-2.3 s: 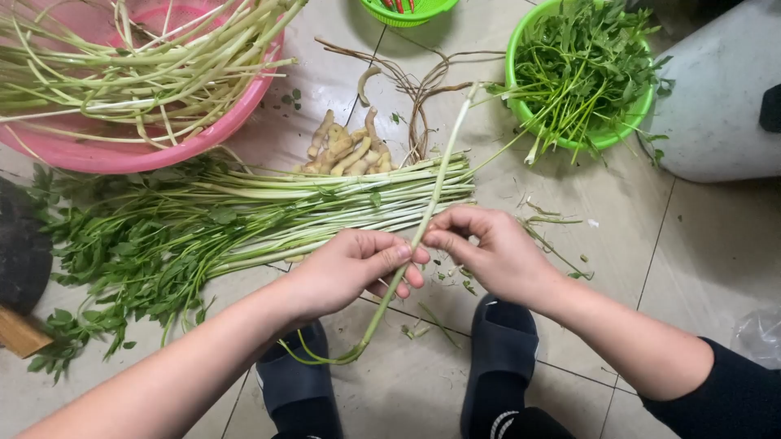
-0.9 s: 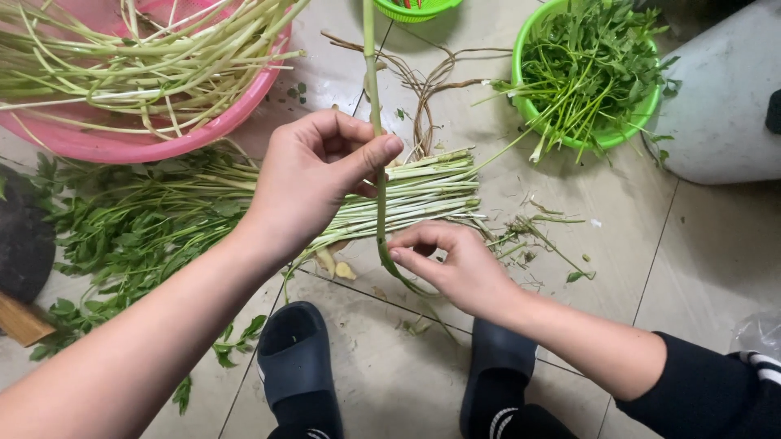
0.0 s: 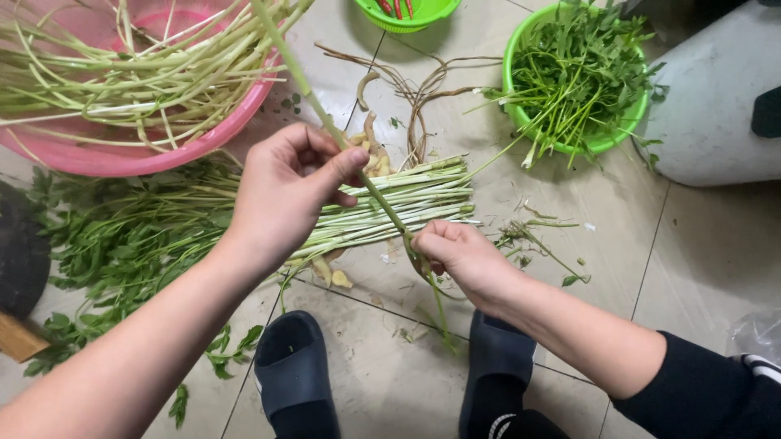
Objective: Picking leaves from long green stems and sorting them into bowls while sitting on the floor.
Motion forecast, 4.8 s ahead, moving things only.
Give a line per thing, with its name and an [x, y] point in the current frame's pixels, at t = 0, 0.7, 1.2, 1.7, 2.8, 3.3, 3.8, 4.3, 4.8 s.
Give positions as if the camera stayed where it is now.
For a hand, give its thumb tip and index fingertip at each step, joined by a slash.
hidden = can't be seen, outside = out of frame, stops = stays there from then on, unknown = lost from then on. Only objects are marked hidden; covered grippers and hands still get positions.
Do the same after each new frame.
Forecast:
long green stem: [344, 146] [313, 125] [226, 71] [211, 75] hidden hidden hidden hidden hidden
thin green stem: hidden hidden hidden hidden hidden hidden [333, 248] [339, 251] [358, 268]
leafy green sprig: [439, 305] [492, 321] [489, 302] hidden hidden hidden hidden hidden hidden
left hand: [357, 158]/[344, 162] [372, 173]/[369, 165] [286, 83]/[285, 83] [188, 57]/[185, 65] unknown
right hand: [419, 245]/[421, 253] [437, 221]/[435, 224] [474, 221]/[478, 232] [694, 2]/[707, 2] [482, 228]/[474, 224] [464, 225]/[461, 223] [435, 233]/[432, 225] [442, 228]/[446, 225] [433, 241]/[428, 239]

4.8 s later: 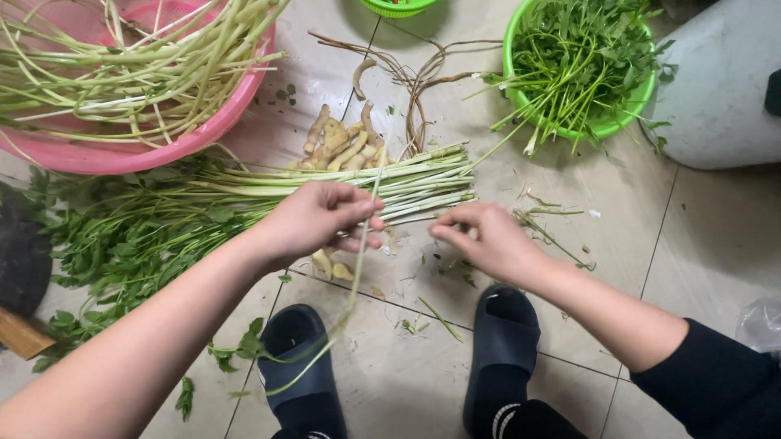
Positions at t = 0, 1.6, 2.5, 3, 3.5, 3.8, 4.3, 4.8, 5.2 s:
thin pale green stem: hidden hidden [326, 232] [329, 243] [303, 272] [320, 251] [325, 263] [336, 257] [368, 152]
right hand: [435, 233]/[430, 231] [625, 59]/[619, 62] [459, 210]/[462, 205] [451, 220]/[448, 218] [414, 247]/[410, 242] [455, 230]/[452, 228] [460, 230]/[460, 228] [486, 206]/[480, 202] [455, 264]/[441, 246]

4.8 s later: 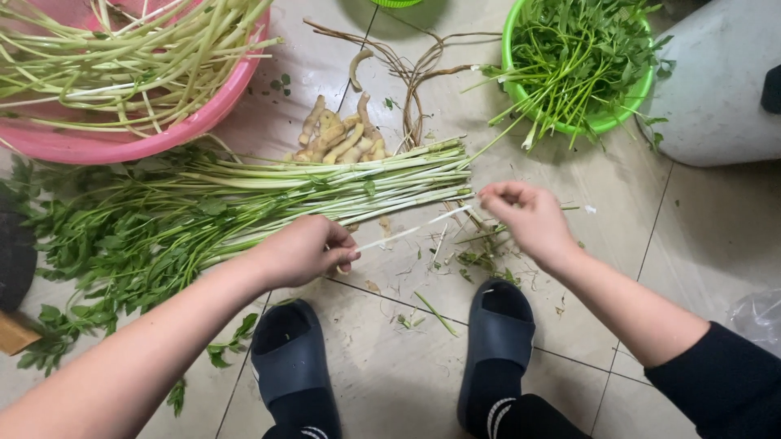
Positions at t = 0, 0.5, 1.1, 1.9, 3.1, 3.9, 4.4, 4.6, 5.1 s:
thin pale green stem: [330, 257] [367, 152] [358, 102] [325, 101] hidden hidden hidden hidden hidden
thick leafy green stem: hidden hidden hidden hidden hidden [290, 224] [336, 255] [349, 266] [339, 265]
left hand: [351, 255]/[351, 264] [362, 135]/[378, 143] [324, 72]/[342, 67] [314, 82]/[333, 86] [160, 65]/[165, 18] [352, 216]/[359, 199] [382, 232]/[393, 235] [389, 239]/[405, 239] [373, 239]/[393, 241]
right hand: [483, 207]/[477, 202] [450, 265]/[437, 247] [382, 275]/[371, 277] [419, 266]/[391, 249] [514, 174]/[507, 159] [448, 191]/[454, 187] [497, 141]/[486, 135] [443, 180]/[433, 174] [468, 171]/[457, 164]

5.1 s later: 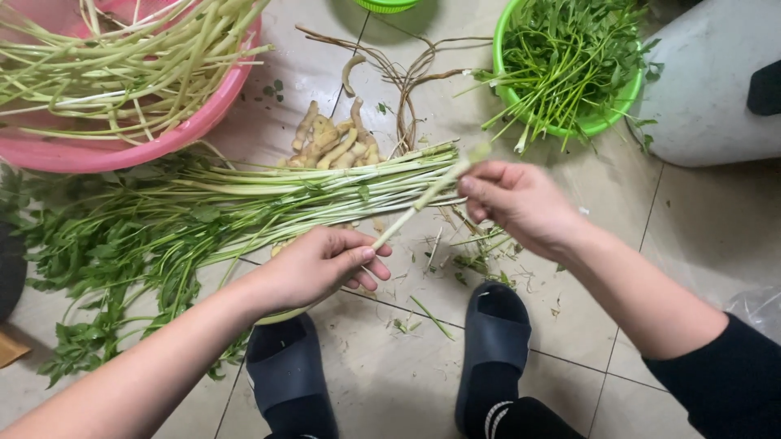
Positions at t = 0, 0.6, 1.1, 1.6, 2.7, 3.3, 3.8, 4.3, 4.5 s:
thick leafy green stem: [336, 278] [361, 283] [349, 281] [333, 273] [311, 266] [323, 271] [323, 272] [320, 277] [338, 260]
left hand: [370, 251]/[389, 253] [385, 263]/[403, 257] [382, 262]/[392, 252] [368, 259]/[378, 249] [356, 257]/[367, 247] [358, 255]/[371, 245] [355, 255]/[367, 244] [358, 264]/[367, 263] [361, 252]/[373, 254]
right hand: [464, 182]/[452, 175] [419, 222]/[421, 235] [482, 157]/[473, 129] [465, 201]/[463, 201] [460, 230]/[464, 253] [459, 192]/[458, 193] [480, 184]/[474, 153] [492, 183]/[490, 174] [520, 149]/[511, 144]

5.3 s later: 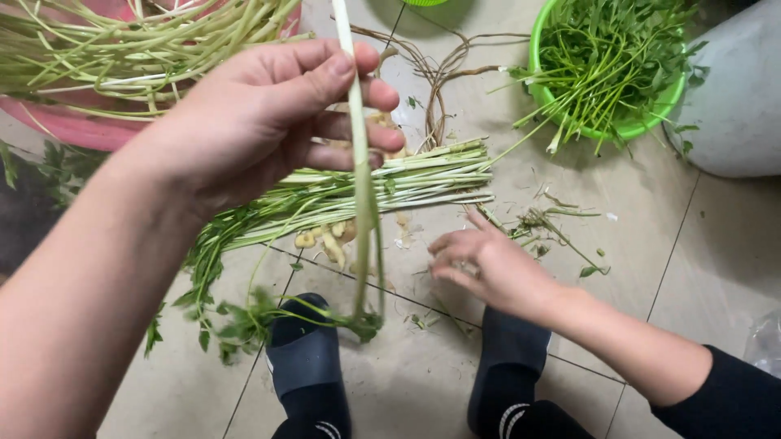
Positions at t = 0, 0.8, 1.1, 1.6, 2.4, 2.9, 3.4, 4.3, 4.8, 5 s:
thick leafy green stem: [360, 159] [421, 179] [429, 187] [434, 187] [405, 157] [402, 155] [427, 159] [368, 120] [353, 117] [349, 111]
leafy green sprig: hidden hidden hidden hidden hidden hidden [422, 280] [521, 288] [475, 286] [447, 293]
left hand: [341, 67]/[375, 66] [416, 132]/[439, 131] [424, 132]/[445, 131] [421, 144]/[451, 142] [384, 104]/[409, 105] [373, 96]/[397, 93] [418, 177]/[423, 153] [326, 14]/[357, 18] [302, 14]/[331, 15] [293, 12]/[317, 13]
right hand: [442, 280]/[428, 259] [436, 209]/[425, 204] [446, 195]/[443, 199] [453, 198]/[407, 215] [506, 253]/[517, 250] [505, 243]/[488, 200] [434, 195]/[426, 194] [459, 243]/[431, 243] [427, 233]/[402, 228] [411, 269]/[388, 247]

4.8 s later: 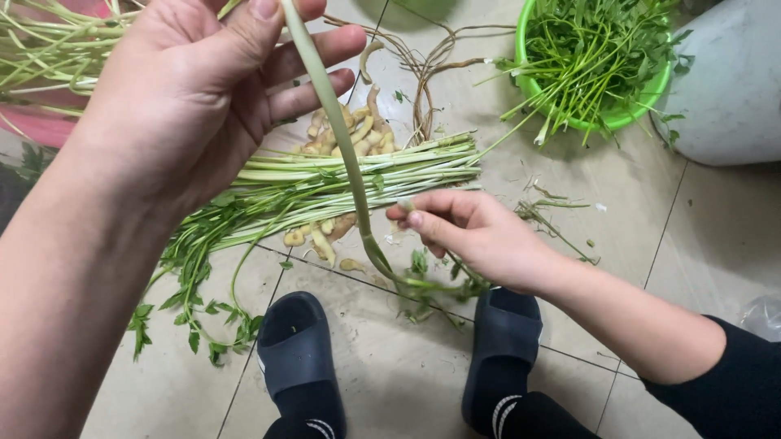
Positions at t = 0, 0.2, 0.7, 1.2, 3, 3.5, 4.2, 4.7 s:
thick leafy green stem: [332, 110] [327, 104] [319, 107] [311, 103] hidden hidden hidden hidden
leafy green sprig: [464, 278] [436, 286] [468, 304] [475, 205] hidden hidden hidden hidden
bunch of stripped pale stems: [79, 51] [79, 51] [79, 51] [79, 51] [79, 51] [91, 6] [135, 16] [135, 16]
left hand: [273, 3]/[304, 3] [263, 1]/[289, 2] [270, 17]/[295, 6] [263, 49]/[267, 9] unknown
right hand: [414, 226]/[389, 223] [399, 263]/[376, 241] [410, 249]/[403, 252] [445, 235]/[441, 230] [495, 191]/[496, 157] [479, 210]/[472, 185] [453, 195]/[457, 189] [432, 193]/[437, 189]

